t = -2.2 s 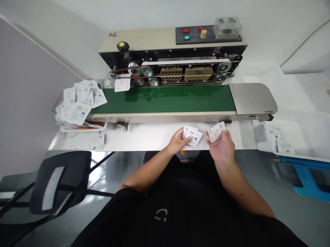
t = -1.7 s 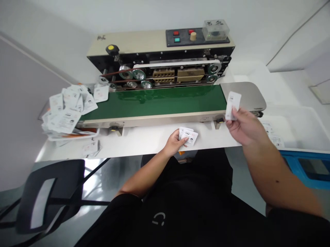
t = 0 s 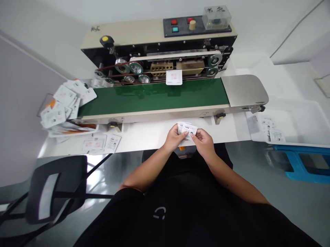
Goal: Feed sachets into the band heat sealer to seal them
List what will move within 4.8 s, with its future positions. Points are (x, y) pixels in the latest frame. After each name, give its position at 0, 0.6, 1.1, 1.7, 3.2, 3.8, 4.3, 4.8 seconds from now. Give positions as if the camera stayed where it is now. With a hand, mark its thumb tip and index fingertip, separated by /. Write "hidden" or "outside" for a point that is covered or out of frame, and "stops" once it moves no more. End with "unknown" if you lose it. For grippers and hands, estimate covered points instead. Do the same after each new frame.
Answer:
white printed sachet: (190, 130) (195, 130) (203, 122) (232, 75) (100, 84) stops
white printed sachet: (183, 129) (184, 129) (183, 130) (182, 130) (186, 126) (205, 116) (226, 75) (211, 72)
right hand: (191, 135)/(192, 136) (196, 132)/(196, 132) (203, 126)/(203, 126) (234, 81)/(240, 81) (188, 132)/(188, 136) (208, 123)/(208, 127) (234, 80)/(236, 85) (220, 76)/(223, 78)

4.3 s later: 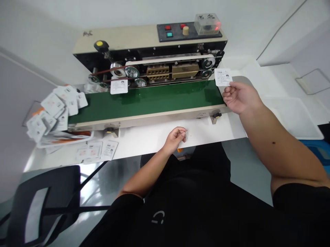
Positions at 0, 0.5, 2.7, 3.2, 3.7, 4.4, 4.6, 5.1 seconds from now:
white printed sachet: (223, 77) (209, 74) (94, 92) stops
white printed sachet: hidden hidden (262, 127) (258, 125) (262, 121) (204, 128) (188, 132) (187, 137)
left hand: (185, 133)/(185, 132) (185, 133)/(185, 133) (186, 132)/(184, 131) (186, 132)/(185, 131) (186, 133)/(185, 131) (191, 144)/(189, 132) (191, 141)/(187, 130) (192, 141)/(190, 138)
right hand: (227, 81)/(230, 86) (214, 77)/(218, 80) (253, 119)/(259, 117) (255, 123)/(257, 120) (271, 114)/(276, 114) (212, 127)/(215, 128) (193, 132)/(196, 132) (199, 130)/(199, 130)

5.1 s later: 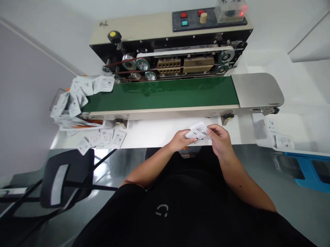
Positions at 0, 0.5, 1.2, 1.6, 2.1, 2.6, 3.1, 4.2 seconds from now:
white printed sachet: (200, 130) (214, 128) (222, 123) (257, 76) (239, 69) (214, 73) (100, 85) (100, 85)
white printed sachet: hidden hidden hidden hidden hidden hidden (197, 131) (245, 77)
left hand: (197, 141)/(196, 136) (198, 142)/(197, 139) (197, 140)/(196, 135) (197, 140)/(196, 135) (196, 140)/(196, 135) (196, 140)/(195, 136) (194, 135)/(193, 132) (195, 135)/(195, 132)
right hand: (206, 130)/(206, 130) (214, 123)/(215, 123) (228, 125)/(230, 124) (254, 90)/(259, 94) (242, 77)/(244, 74) (215, 77)/(216, 78) (214, 126)/(212, 125) (242, 85)/(244, 82)

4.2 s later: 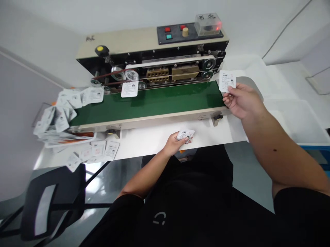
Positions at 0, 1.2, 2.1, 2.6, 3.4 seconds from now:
white printed sachet: (227, 82) (182, 81) stops
white printed sachet: (186, 135) (183, 131) (227, 86) (212, 83) (192, 80)
left hand: (189, 139)/(189, 136) (182, 133)/(184, 130) (187, 138)/(187, 137) stops
right hand: (226, 89)/(227, 86) (193, 135)/(192, 132) (228, 92)/(230, 97) unknown

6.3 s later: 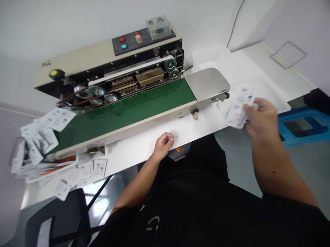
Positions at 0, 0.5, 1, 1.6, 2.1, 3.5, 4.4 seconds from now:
white sachet with red stamp: (236, 115) (174, 147) (170, 140) (186, 129) (190, 86) (48, 129) (48, 129)
white printed sachet: hidden hidden (174, 132) (167, 133) (167, 135) (166, 134) (173, 103)
white printed sachet: (245, 97) (167, 133) (159, 129) (155, 129) (158, 131) (160, 133) (167, 136)
left hand: (173, 139)/(173, 138) (169, 139)/(170, 135) (164, 134)/(163, 131) (160, 134)/(158, 130) (161, 135)/(161, 131) (163, 136)/(166, 133) (169, 139)/(172, 137)
right hand: (242, 107)/(248, 102) (174, 140)/(172, 135) (171, 144)/(171, 129) (189, 131)/(190, 130) (191, 94)/(195, 90) (174, 139)/(175, 134) (190, 103)/(195, 100)

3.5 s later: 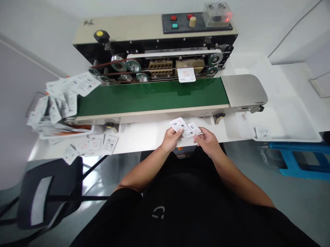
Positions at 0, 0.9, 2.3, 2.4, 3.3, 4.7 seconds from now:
white printed sachet: (192, 129) (233, 98) (183, 76) stops
white printed sachet: (178, 126) (185, 131) (186, 130) (185, 129) (186, 127) hidden
left hand: (182, 130)/(183, 128) (188, 135)/(189, 133) (186, 134)/(187, 133) (186, 133)/(187, 132) (189, 134)/(187, 134) (189, 135)/(188, 135)
right hand: (193, 136)/(193, 132) (227, 105)/(232, 102) (206, 114)/(207, 111) (195, 134)/(194, 130) (191, 135)/(192, 139) unknown

